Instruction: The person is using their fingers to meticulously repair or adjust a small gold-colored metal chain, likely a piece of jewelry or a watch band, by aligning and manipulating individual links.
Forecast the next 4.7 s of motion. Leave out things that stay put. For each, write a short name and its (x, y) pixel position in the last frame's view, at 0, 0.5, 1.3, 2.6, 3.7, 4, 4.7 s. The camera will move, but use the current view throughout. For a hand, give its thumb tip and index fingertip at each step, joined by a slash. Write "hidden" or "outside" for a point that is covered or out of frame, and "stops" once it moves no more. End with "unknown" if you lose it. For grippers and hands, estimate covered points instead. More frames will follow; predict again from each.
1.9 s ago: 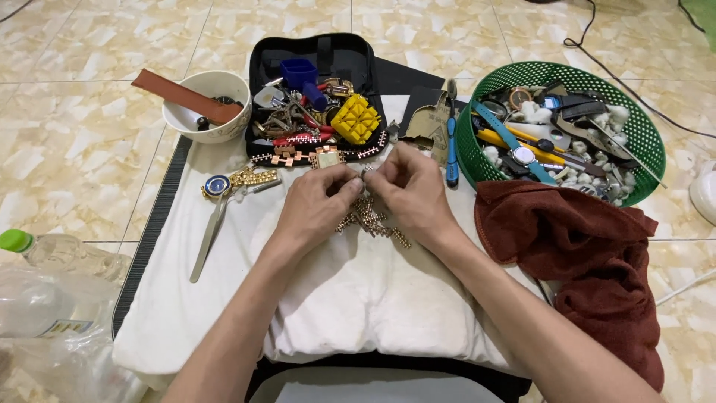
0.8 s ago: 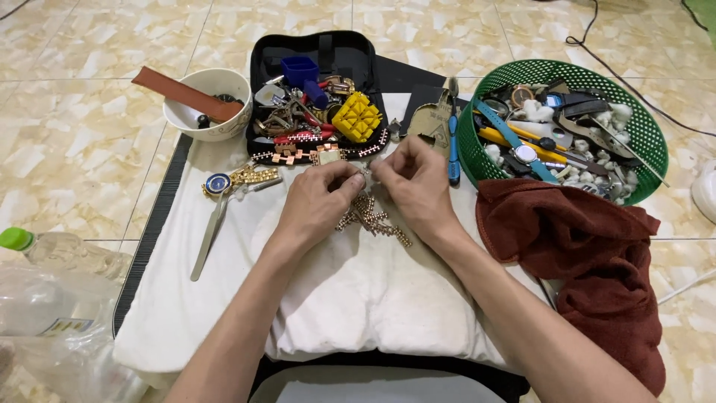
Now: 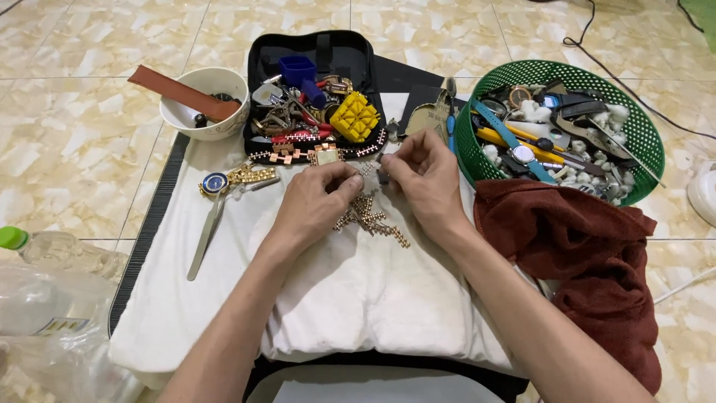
left hand: (353, 183)/(364, 190) (354, 185)/(363, 192) (358, 173)/(365, 170) (372, 194)/(361, 173) (362, 186)/(361, 174) stops
right hand: (384, 160)/(400, 156) (373, 171)/(366, 154) (372, 187)/(369, 177) (371, 176)/(365, 162) (375, 181)/(374, 169) (377, 181)/(374, 168) (379, 176)/(377, 164)

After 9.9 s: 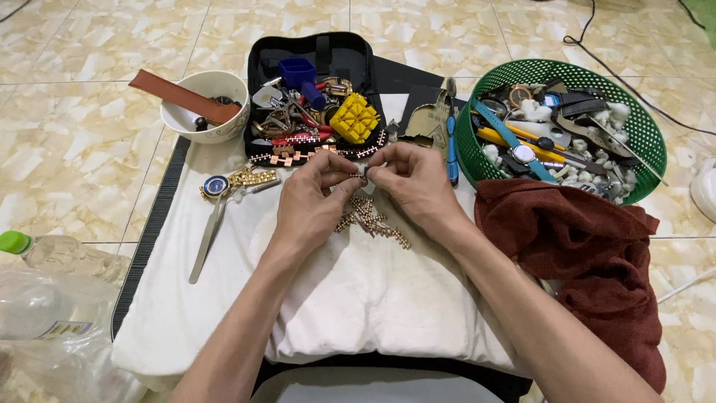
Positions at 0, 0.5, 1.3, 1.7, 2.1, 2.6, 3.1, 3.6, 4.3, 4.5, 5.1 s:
right hand: (372, 176)/(369, 163) (375, 174)/(368, 163) (369, 179)/(362, 168) (377, 174)/(374, 164) (371, 176)/(366, 166) (376, 174)/(371, 164) (374, 173)/(374, 164) (378, 168)/(377, 159) (376, 174)/(378, 165) (370, 179)/(373, 171) (374, 176)/(400, 163)

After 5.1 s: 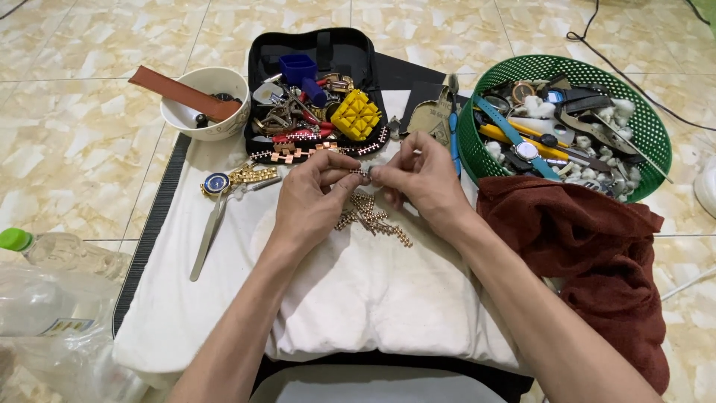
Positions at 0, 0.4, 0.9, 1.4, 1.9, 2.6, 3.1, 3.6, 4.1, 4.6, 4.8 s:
right hand: (374, 173)/(400, 159) (375, 171)/(399, 160) (373, 171)/(403, 165) (373, 174)/(398, 172) (377, 167)/(376, 151) (371, 170)/(374, 163) (369, 172)/(393, 159) (367, 174)/(399, 165) (367, 173)/(405, 169) stops

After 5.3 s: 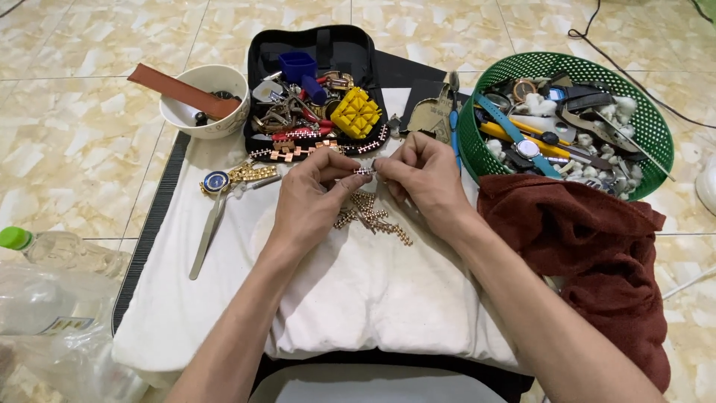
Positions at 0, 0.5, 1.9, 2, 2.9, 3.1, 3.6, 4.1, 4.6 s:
right hand: (378, 168)/(414, 170) (374, 169)/(405, 173) (374, 171)/(407, 171) (376, 166)/(410, 169) (371, 168)/(405, 171) (368, 170)/(403, 172) (374, 165)/(375, 148) stops

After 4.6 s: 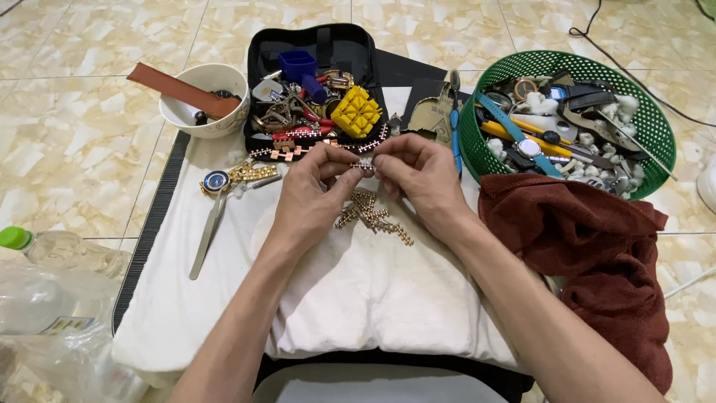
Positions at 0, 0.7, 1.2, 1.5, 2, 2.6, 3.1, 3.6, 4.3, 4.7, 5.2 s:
left hand: (361, 172)/(362, 161) (359, 173)/(360, 161) (358, 172)/(361, 160) (357, 175)/(360, 162) (359, 175)/(362, 162) (357, 176)/(361, 163) (358, 174)/(362, 159) (361, 179)/(368, 163) (376, 175)/(366, 163) (370, 165)/(365, 165) (366, 183)/(361, 165)
right hand: (379, 163)/(376, 150) (383, 157)/(380, 146) (376, 164)/(377, 149) (372, 170)/(393, 150) (375, 165)/(396, 150) (370, 173)/(392, 156) (383, 160)/(402, 149) (379, 161)/(399, 147) (380, 159)/(395, 150) (377, 162)/(390, 154) (382, 160)/(388, 141)

